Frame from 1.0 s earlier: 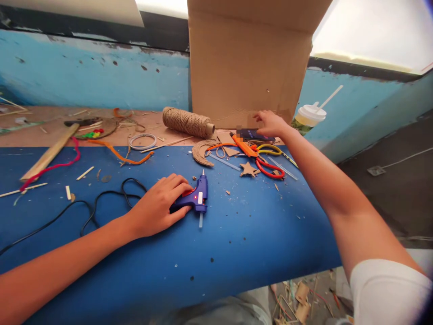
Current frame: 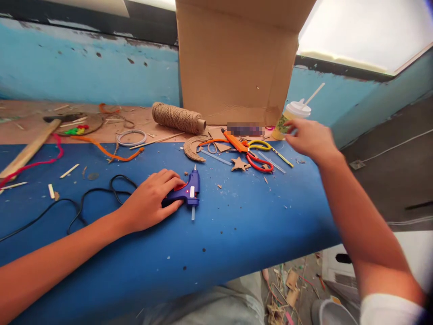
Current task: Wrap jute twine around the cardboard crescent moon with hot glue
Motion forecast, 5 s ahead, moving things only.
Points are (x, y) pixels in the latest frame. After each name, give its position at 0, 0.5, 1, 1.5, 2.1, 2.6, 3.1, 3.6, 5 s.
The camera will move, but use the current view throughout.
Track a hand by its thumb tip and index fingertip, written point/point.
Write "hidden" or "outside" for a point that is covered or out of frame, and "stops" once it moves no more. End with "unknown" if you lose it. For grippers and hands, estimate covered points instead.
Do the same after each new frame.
blue hot glue gun: (189, 190) (189, 190) (188, 188) (201, 169) (246, 157) (248, 160) (261, 162) (222, 195) (234, 170)
left hand: (182, 198)/(184, 190) (181, 198)/(185, 189) (182, 196)/(185, 186) (201, 191)/(197, 171) (189, 175)/(195, 161) (181, 165)/(183, 164) (180, 221)/(187, 216) (153, 221)/(164, 201) (161, 190)/(158, 196)

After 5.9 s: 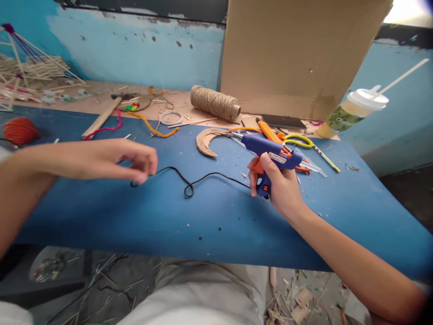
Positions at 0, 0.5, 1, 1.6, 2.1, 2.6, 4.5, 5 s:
blue hot glue gun: (270, 156) (274, 155) (288, 157) (271, 184) (264, 158) (209, 159) (204, 154) (205, 155)
left hand: (160, 172)/(156, 172) (165, 158)/(167, 156) unknown
right hand: (259, 151)/(250, 170) (261, 152)/(255, 167) (277, 160)/(262, 164) (267, 201)/(241, 199) (246, 171)/(244, 157) unknown

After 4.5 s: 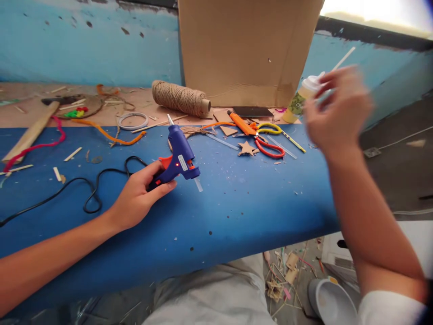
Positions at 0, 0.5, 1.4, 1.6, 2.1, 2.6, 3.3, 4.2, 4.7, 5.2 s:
left hand: (177, 180)/(173, 178) (176, 180)/(174, 177) (177, 181)/(176, 175) (177, 181)/(175, 176) (177, 181)/(176, 176) (178, 181)/(180, 174) (178, 181)/(176, 178) (178, 180)/(175, 176) (178, 180)/(170, 164) (177, 181)/(171, 164)
right hand: (285, 110)/(282, 104) (238, 128)/(246, 132) (262, 147)/(266, 149) (269, 143)/(269, 144) (240, 154)/(241, 156) (287, 127)/(287, 136) unknown

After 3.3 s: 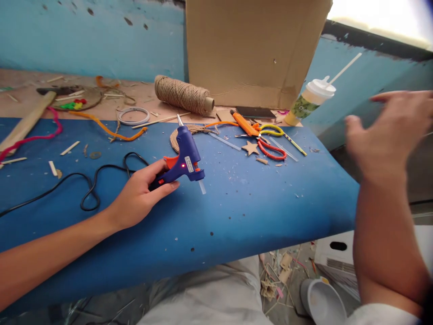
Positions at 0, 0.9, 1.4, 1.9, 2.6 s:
blue hot glue gun: (187, 159) (184, 156) (186, 158) (187, 158) (188, 144)
left hand: (180, 180)/(177, 177) (180, 179)/(176, 174) (179, 179)/(172, 162) (179, 180)/(172, 162) (188, 177)/(182, 157)

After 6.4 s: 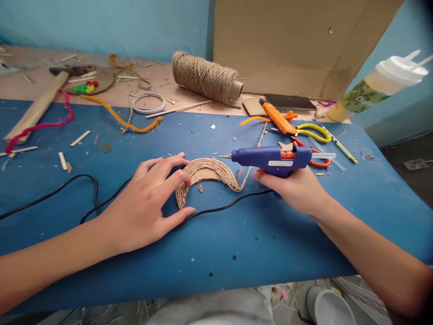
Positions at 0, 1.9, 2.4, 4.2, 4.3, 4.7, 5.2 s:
blue hot glue gun: (273, 161) (255, 164) (178, 148) stops
partly twine-wrapped cardboard crescent: (205, 170) (215, 173) stops
twine moon ornament with flowers and star: (93, 84) (93, 84) (93, 84) hidden (117, 43) (235, 163) (232, 212)
left hand: (193, 203)/(190, 186) (176, 213)/(185, 214) unknown
right hand: (254, 176)/(268, 178) (245, 181)/(242, 175) (245, 185)/(234, 178) (282, 151)/(279, 149) (287, 149)/(283, 147) (265, 179)/(253, 134) (244, 214)/(234, 152)

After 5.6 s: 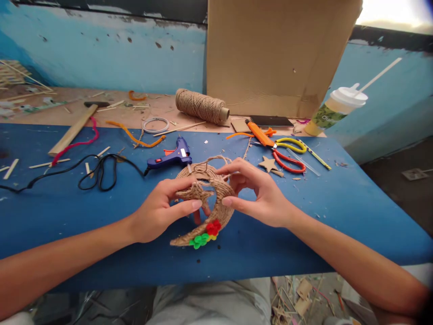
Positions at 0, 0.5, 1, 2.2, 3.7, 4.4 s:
twine moon ornament with flowers and star: (216, 211) (217, 207) (218, 208) (214, 197) (211, 199) (215, 202)
left hand: (206, 202)/(212, 202) (201, 204)/(206, 203) (193, 198)/(188, 204) (189, 230)/(181, 235) (199, 198)/(199, 190) (200, 206)/(201, 196)
right hand: (220, 202)/(217, 176) (219, 196)/(225, 185) (224, 190)/(230, 186) (239, 187)/(246, 197) (244, 207)/(242, 183) (240, 211)/(242, 191)

